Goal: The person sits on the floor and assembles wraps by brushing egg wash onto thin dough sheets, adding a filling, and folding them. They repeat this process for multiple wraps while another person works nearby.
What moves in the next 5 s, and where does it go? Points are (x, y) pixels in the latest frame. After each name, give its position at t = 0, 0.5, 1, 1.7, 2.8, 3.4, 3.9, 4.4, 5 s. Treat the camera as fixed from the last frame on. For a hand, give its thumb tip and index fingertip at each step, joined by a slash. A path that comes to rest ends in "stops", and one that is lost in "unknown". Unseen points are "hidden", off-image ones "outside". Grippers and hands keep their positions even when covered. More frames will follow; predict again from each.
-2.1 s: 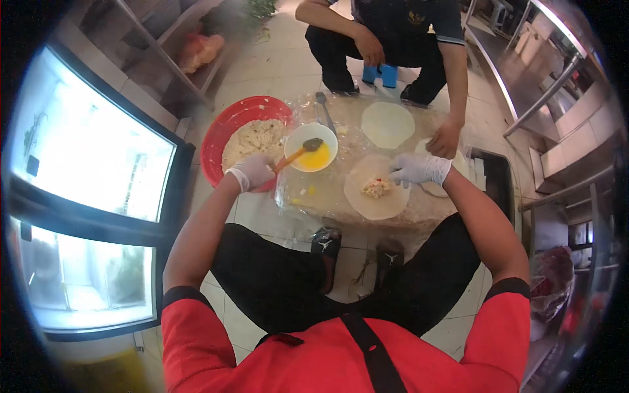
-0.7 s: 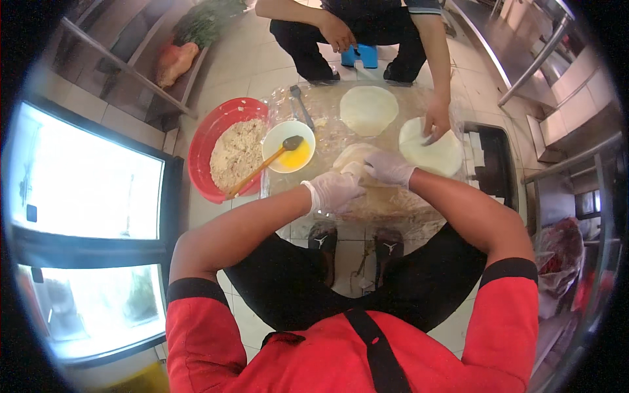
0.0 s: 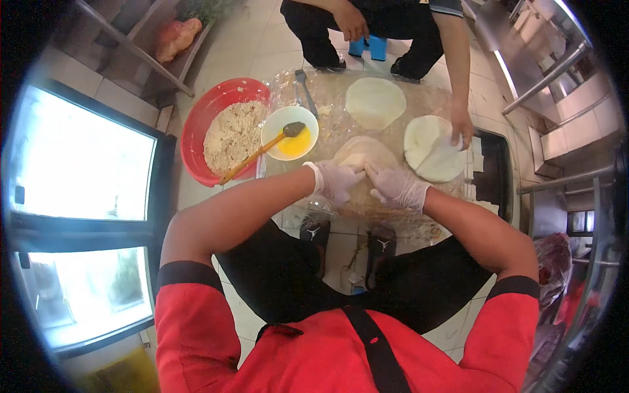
wooden-handled pastry brush: (262, 150) (262, 150) (262, 150) (245, 149) (392, 129) (399, 133) (399, 132) (393, 129) (294, 126)
left hand: (346, 200)/(365, 172) (341, 198)/(364, 171) (320, 204)/(334, 180) (307, 208)/(319, 180) (324, 202)/(336, 178) (323, 201)/(337, 178) (324, 200)/(337, 178) (319, 199)/(330, 182) (314, 204)/(327, 180)
right hand: (375, 191)/(370, 170) (376, 196)/(368, 166) (326, 163)/(327, 159) (251, 150)/(252, 148) (392, 117)/(394, 125) (397, 125)/(402, 135) (396, 125)/(402, 133) (389, 122)/(397, 126) (292, 130)/(298, 125)

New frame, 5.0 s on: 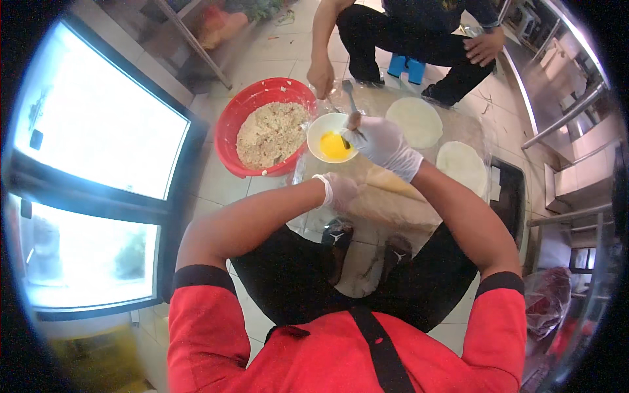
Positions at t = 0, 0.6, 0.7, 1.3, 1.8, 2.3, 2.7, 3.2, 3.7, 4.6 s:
wooden-handled pastry brush: (351, 129) (305, 151) (302, 151) (311, 150) stops
left hand: (346, 208)/(360, 187) (348, 206)/(356, 187) (343, 206)/(352, 187) (363, 204)/(374, 183) (380, 195)/(395, 174) (378, 199)/(392, 177) (375, 194)/(384, 178) (367, 190)/(378, 177) (376, 185)/(388, 170) (370, 195)/(387, 181)
right hand: (348, 132)/(352, 129) (299, 158)/(300, 154) (297, 158)/(298, 155) (412, 158)/(415, 154) (403, 164)/(405, 161) (403, 164)/(406, 162) (404, 176)/(403, 173) (405, 190)/(401, 185) (402, 187)/(399, 184) (409, 192)/(405, 187)

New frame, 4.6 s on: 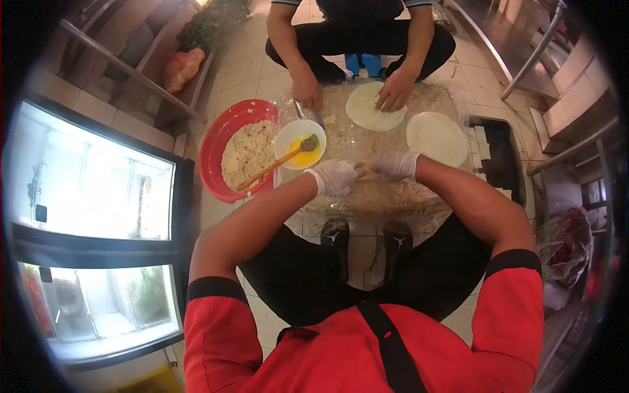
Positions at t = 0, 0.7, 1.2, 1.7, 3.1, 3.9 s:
wooden-handled pastry brush: (277, 163) (277, 163) (277, 163) (277, 163) (277, 163) (260, 164)
left hand: (349, 189)/(363, 171) (348, 189)/(366, 174) (350, 186)/(367, 170) (343, 189)/(363, 173) (303, 113)/(294, 125) (250, 168)/(248, 167)
right hand: (387, 176)/(383, 172) (385, 173)/(384, 171) (380, 171)/(381, 170) (378, 177)/(380, 173) (358, 136)/(368, 137) (325, 152)/(330, 149)

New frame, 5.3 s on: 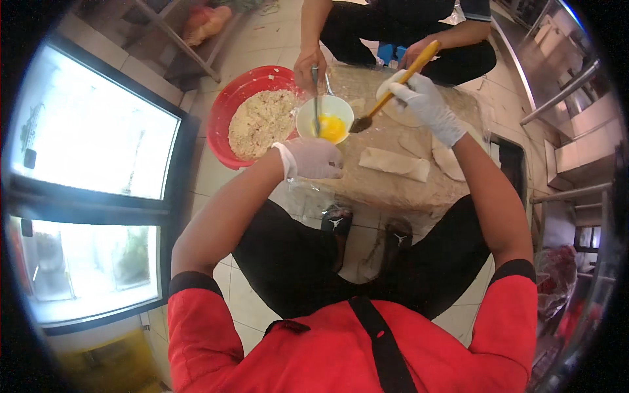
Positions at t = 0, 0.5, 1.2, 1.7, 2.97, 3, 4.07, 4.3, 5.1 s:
wooden-handled pastry brush: (395, 88) (405, 126) (431, 128) (437, 133) (348, 121) (346, 119) (437, 130) (446, 132) (402, 126)
left hand: (340, 174)/(335, 169) (356, 169)/(359, 160) (357, 166)/(362, 156) (358, 167)/(364, 157) (340, 184)/(333, 180) (340, 184)/(332, 180) (357, 178)/(364, 163) (359, 176)/(366, 161) (350, 178)/(350, 169)
right hand: (388, 88)/(388, 90) (401, 134)/(400, 129) (431, 135)/(432, 132) (439, 139)/(442, 136) (345, 127)/(345, 122) (344, 126)/(344, 121) (434, 135)/(433, 135) (440, 137)/(445, 136) (397, 133)/(396, 129)

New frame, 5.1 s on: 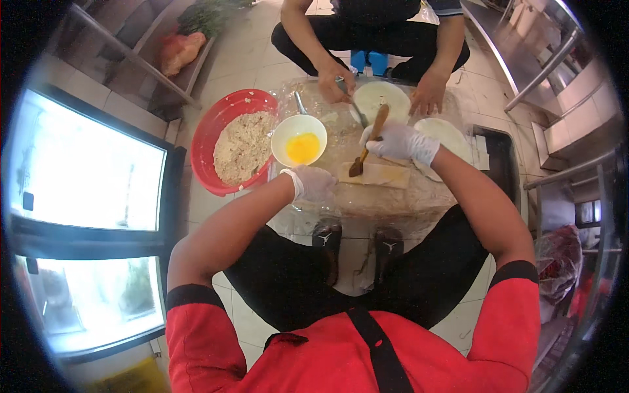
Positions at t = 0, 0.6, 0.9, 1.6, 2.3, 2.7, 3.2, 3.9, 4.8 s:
wooden-handled pastry brush: (371, 139) (340, 108) (283, 147) (289, 162) (284, 165) stops
thin dough wrapper with filling: (374, 175) (374, 175) (374, 175) (367, 175) (360, 175) (371, 173) (383, 175) stops
left hand: (330, 195)/(330, 185) (319, 201)/(314, 195) (318, 207)/(310, 199) (313, 213)/(311, 205) (326, 200)/(326, 192) (332, 193)/(334, 180) (342, 187)/(357, 175) (353, 184)/(369, 175) (363, 186)/(383, 174)
right hand: (369, 145)/(369, 140) (332, 116)/(331, 119) (282, 158)/(285, 147) (293, 172)/(293, 164) (348, 166)/(341, 164) (355, 163)/(354, 162) (369, 167)/(368, 166) (390, 164)/(387, 160) (396, 169)/(400, 165)

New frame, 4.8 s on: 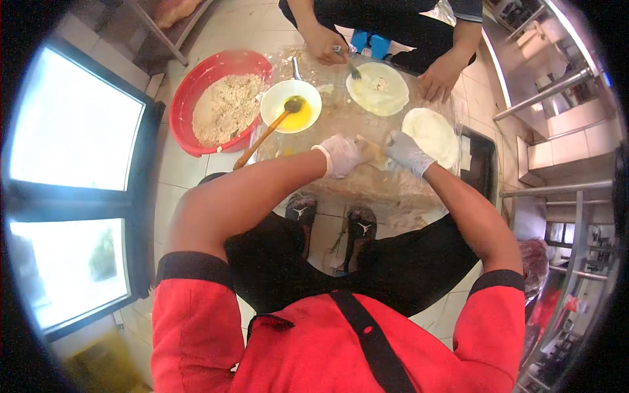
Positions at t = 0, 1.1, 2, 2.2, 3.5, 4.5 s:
thin dough wrapper with filling: (371, 152) (371, 151) (369, 152) (369, 153) (365, 89) (477, 211)
left hand: (349, 163)/(371, 154) (348, 166)/(368, 153) (344, 180)/(367, 156) (343, 180)/(365, 157) (361, 86)/(360, 90) (279, 127)/(283, 124)
right hand: (384, 151)/(389, 148) (380, 141)/(376, 143) (369, 151)/(375, 148) (368, 152)/(372, 148) (368, 84)/(358, 89) (475, 205)/(474, 203)

